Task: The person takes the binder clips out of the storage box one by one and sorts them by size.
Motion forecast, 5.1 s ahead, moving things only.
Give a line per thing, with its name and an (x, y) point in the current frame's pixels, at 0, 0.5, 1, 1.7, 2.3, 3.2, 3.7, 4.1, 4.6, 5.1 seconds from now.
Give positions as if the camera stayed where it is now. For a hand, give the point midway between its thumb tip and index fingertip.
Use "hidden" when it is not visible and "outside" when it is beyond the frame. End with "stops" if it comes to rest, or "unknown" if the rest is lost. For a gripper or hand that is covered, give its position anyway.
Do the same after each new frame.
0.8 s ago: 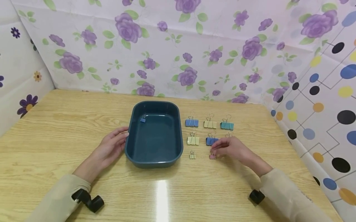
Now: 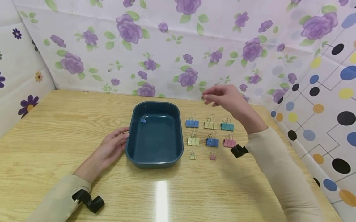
small blue binder clip: (144, 120) (144, 120) (144, 120) (144, 120) (144, 120) (143, 116) (143, 107) (151, 105) (176, 124) (201, 139)
right hand: (200, 96) (175, 80) (155, 86) (144, 104) (142, 114) (141, 112) (141, 103) (149, 100) (173, 118) (199, 133)

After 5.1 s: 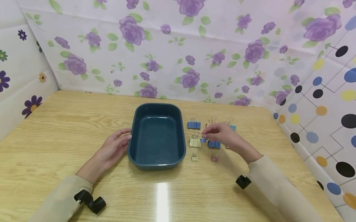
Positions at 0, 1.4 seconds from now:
small blue binder clip: (203, 140) (232, 160)
right hand: (200, 134) (228, 154)

